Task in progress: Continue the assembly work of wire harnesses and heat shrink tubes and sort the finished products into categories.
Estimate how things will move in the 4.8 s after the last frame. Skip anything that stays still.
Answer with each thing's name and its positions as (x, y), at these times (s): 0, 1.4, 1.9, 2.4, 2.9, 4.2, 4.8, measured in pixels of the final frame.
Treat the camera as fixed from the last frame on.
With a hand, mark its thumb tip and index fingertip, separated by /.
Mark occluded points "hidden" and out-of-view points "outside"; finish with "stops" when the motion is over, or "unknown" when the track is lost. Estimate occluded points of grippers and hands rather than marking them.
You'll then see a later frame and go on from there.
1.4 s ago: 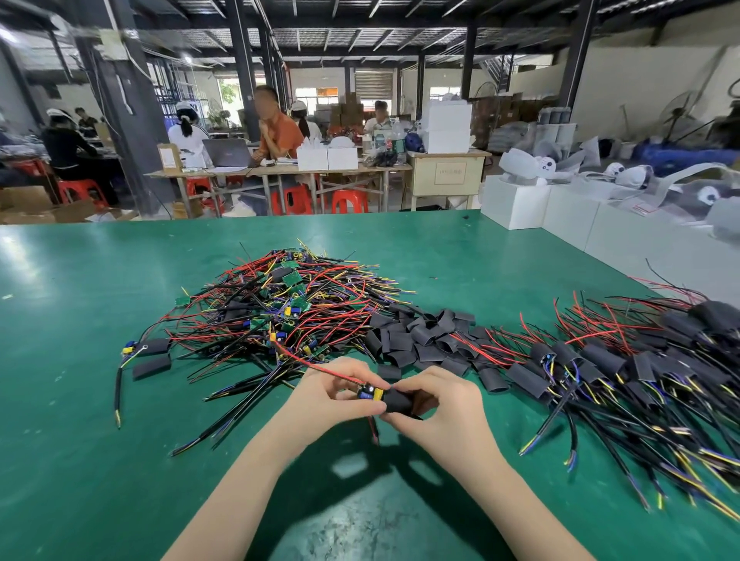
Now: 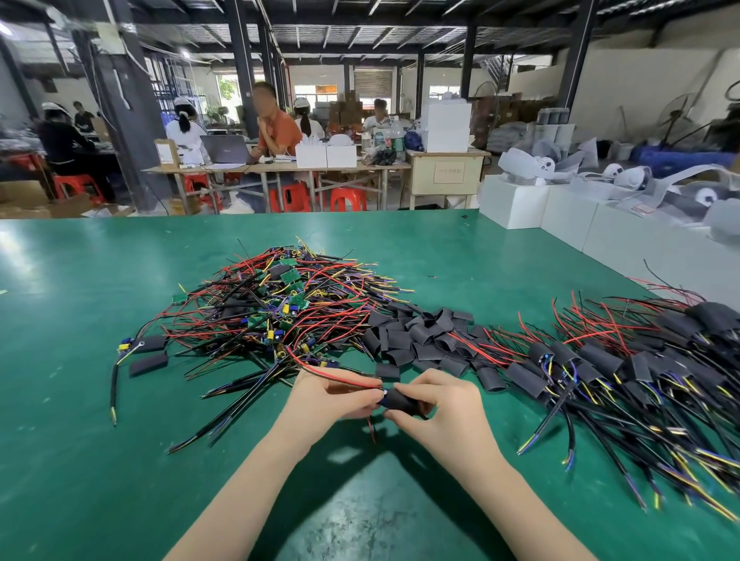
wire harness with circuit board: (385, 397) (444, 351) (562, 355) hidden hidden hidden hidden
black heat shrink tube: (400, 401) (444, 351) (560, 354) hidden hidden hidden hidden
wire harness with circuit board: hidden hidden (275, 364) (281, 362) (259, 316) (254, 335) (256, 336)
black heat shrink tube: hidden (366, 390) (366, 390) (366, 390) (377, 397) (398, 394) (388, 399)
left hand: (378, 398)/(379, 386) (341, 372)/(355, 362) (280, 371)/(275, 357) (279, 365)/(279, 348) (264, 321)/(258, 310) (259, 316)/(256, 320) (265, 322)/(260, 326)
right hand: (388, 413)/(385, 392) (437, 365)/(445, 336) (544, 358)/(577, 336) (428, 398)/(423, 377) (380, 406)/(382, 406) (399, 411)/(394, 392) (390, 415)/(383, 391)

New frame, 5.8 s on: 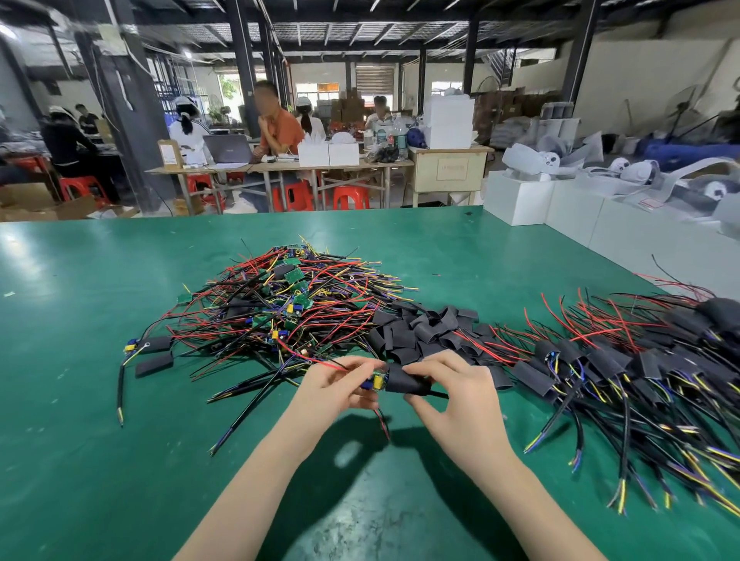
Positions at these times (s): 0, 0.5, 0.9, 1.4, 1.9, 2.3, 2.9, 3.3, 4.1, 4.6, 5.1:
wire harness with circuit board: (373, 381) (365, 379) (373, 385) (386, 386) (392, 393) (443, 353) (559, 353) hidden hidden hidden hidden
black heat shrink tube: (406, 381) (403, 378) (397, 392) (399, 387) (395, 394) (443, 353) (559, 353) hidden hidden hidden hidden
wire harness with circuit board: hidden hidden hidden hidden hidden hidden (302, 352) (299, 360) (286, 325) stops
short black heat shrink tube: (387, 375) (387, 375) (387, 375) (387, 375) (387, 375) (387, 375) (387, 375) (387, 375) (387, 375) (399, 412) (409, 412)
flat black heat shrink tube: (471, 405) (471, 405) (471, 405) (471, 405) (471, 405) (471, 405) (471, 405) (467, 396) (459, 397) (486, 397) (486, 397)
left hand: (369, 368)/(384, 369) (364, 363)/(376, 371) (369, 371)/(371, 370) (377, 384)/(378, 371) (370, 391)/(372, 382) (351, 365)/(359, 357) (302, 362)/(311, 355) (307, 366)/(297, 336) (295, 329)/(292, 316) (293, 321)/(297, 314) (288, 321)/(287, 319)
right hand: (408, 401)/(403, 375) (403, 398)/(400, 368) (399, 411)/(393, 382) (399, 407)/(395, 379) (396, 412)/(391, 384) (446, 367)/(449, 340) (564, 360)/(577, 335) (467, 396)/(456, 376) (434, 395)/(425, 365) (406, 414)/(403, 409) (401, 415)/(405, 406)

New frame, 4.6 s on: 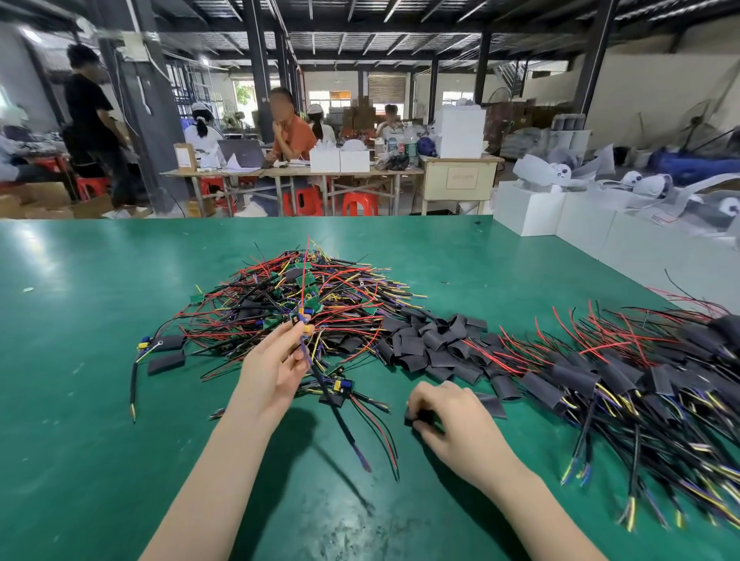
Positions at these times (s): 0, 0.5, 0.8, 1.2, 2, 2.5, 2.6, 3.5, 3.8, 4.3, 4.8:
wire harness with circuit board: (304, 327) (303, 326) (297, 322) (290, 322) (288, 321) (287, 325) (287, 325) (328, 337) (366, 377) (385, 390) (390, 396)
short black heat shrink tube: (415, 415) (424, 415) (429, 414) (417, 400) (418, 396) (419, 402) (419, 401) (431, 395) (436, 383) (425, 389) (426, 396)
left hand: (305, 324)/(309, 318) (301, 323)/(299, 322) (293, 324)/(289, 321) (287, 321)/(285, 321) (288, 323)/(286, 314) (286, 325)/(280, 320) (287, 324)/(279, 319) (331, 342)/(327, 333) (374, 392)/(374, 374) (389, 388)/(394, 383) (390, 397)/(389, 386)
right hand: (414, 420)/(411, 416) (409, 422)/(413, 412) (416, 419)/(412, 383) (410, 414)/(406, 365) (409, 408)/(408, 365) (406, 414)/(404, 362) (405, 412)/(405, 362) (416, 406)/(409, 366) (417, 400)/(410, 360) (409, 405)/(401, 367) (409, 416)/(401, 370)

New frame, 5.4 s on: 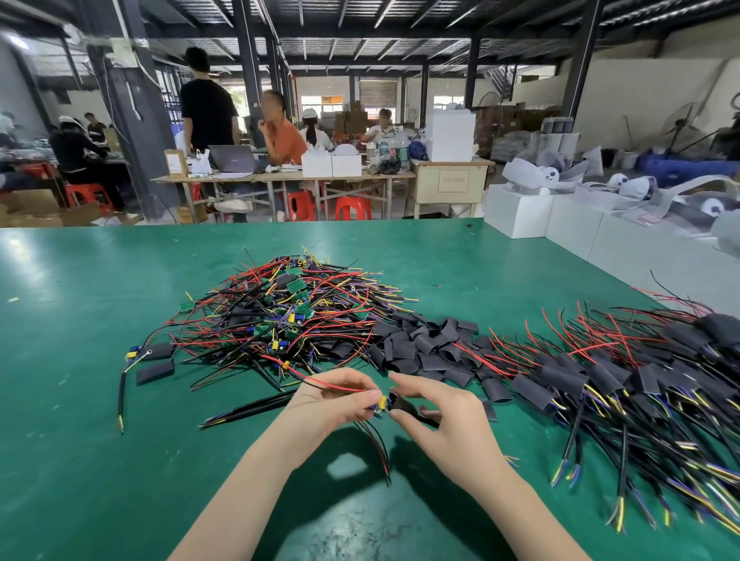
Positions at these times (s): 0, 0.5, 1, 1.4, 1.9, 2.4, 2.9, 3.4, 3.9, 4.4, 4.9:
left hand: (383, 401)/(379, 394) (371, 388)/(365, 387) (371, 388)/(366, 388) (382, 398)/(372, 391) (374, 400)/(376, 391) (372, 399)/(371, 393) (376, 401)/(372, 396) (376, 399)/(373, 379) (372, 399)/(370, 395) (375, 405)/(375, 397) (381, 413)/(376, 403)
right hand: (391, 412)/(387, 373) (397, 426)/(380, 388) (396, 426)/(382, 393) (397, 424)/(385, 392) (399, 422)/(388, 392) (393, 418)/(398, 378) (408, 406)/(405, 424) (414, 402)/(397, 401) (413, 398)/(398, 392) (404, 408)/(391, 407) (408, 401)/(393, 393)

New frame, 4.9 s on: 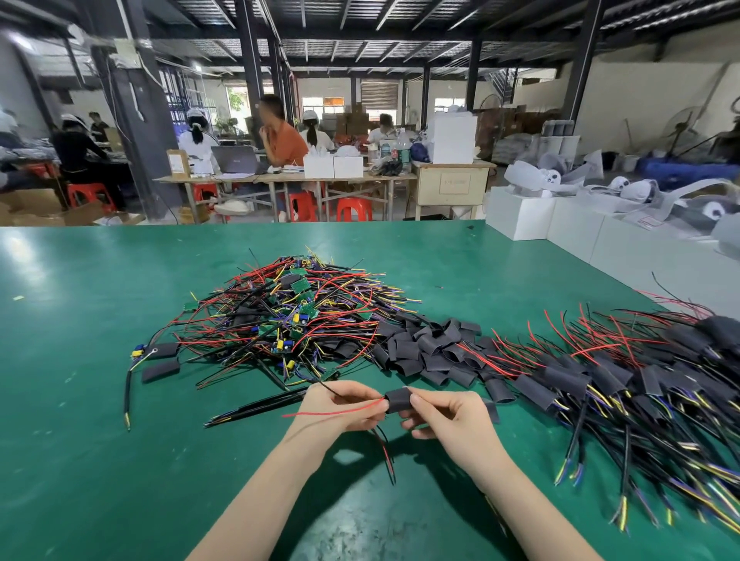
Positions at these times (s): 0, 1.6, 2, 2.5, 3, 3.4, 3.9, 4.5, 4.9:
wire harness with circuit board: (395, 400) (397, 404) (399, 411) (394, 406) (396, 398) (395, 400) (559, 350) hidden hidden
short black heat shrink tube: (398, 400) (397, 404) (400, 411) (394, 406) (396, 398) (395, 400) (559, 350) hidden hidden
flat black heat shrink tube: (491, 412) (491, 412) (491, 412) (491, 412) (491, 412) (491, 412) (491, 412) (473, 403) hidden
left hand: (386, 412)/(381, 402) (387, 418)/(395, 408) (391, 412)/(395, 412) (394, 398)/(395, 389) (404, 401)/(391, 396) (405, 398)/(402, 380) (347, 378)/(355, 371) (307, 373)/(302, 353) (299, 368)/(291, 327)
right hand: (412, 400)/(398, 392) (408, 405)/(399, 403) (389, 431)/(386, 391) (387, 417)/(386, 420) (393, 420)/(387, 418) (386, 414)/(387, 415) (551, 370)/(581, 336) (453, 400)/(454, 378) (411, 407)/(416, 378)

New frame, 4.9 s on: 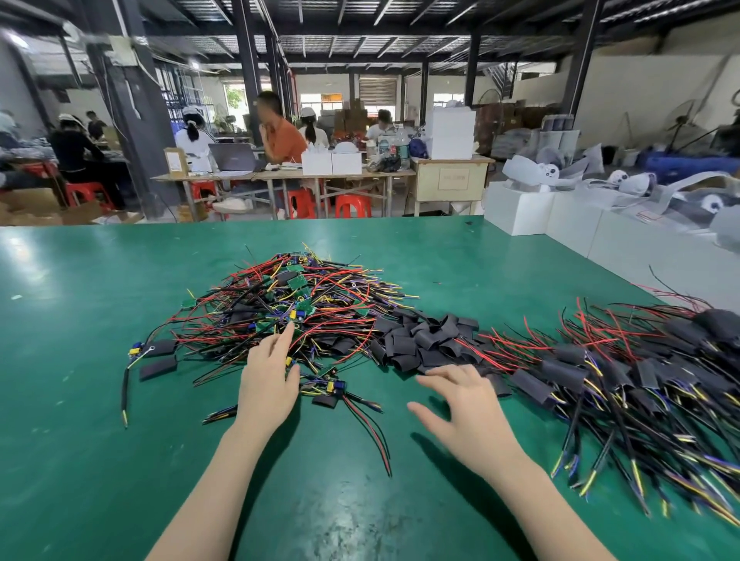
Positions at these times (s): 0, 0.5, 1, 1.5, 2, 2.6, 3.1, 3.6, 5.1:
wire harness with circuit board: hidden (281, 367) (273, 356) (249, 334) (251, 313) (275, 317) (357, 361) (356, 366) (377, 369)
black heat shrink tube: hidden hidden (437, 385) (429, 390) (422, 382) (384, 380) (390, 371) (384, 374) (383, 370)
left hand: (296, 364)/(288, 323) (279, 376)/(285, 353) (278, 349)/(278, 350) (255, 336)/(248, 317) (248, 314)/(250, 302) (272, 318)/(279, 304) (355, 368)/(356, 351) (344, 359)/(353, 350) (356, 372)/(360, 359)
right hand: (407, 402)/(413, 373) (415, 375)/(417, 343) (432, 384)/(423, 366) (424, 366)/(430, 339) (401, 380)/(396, 349) (381, 394)/(377, 364) (381, 376)/(376, 339) (374, 382)/(374, 345) (376, 376)/(380, 344)

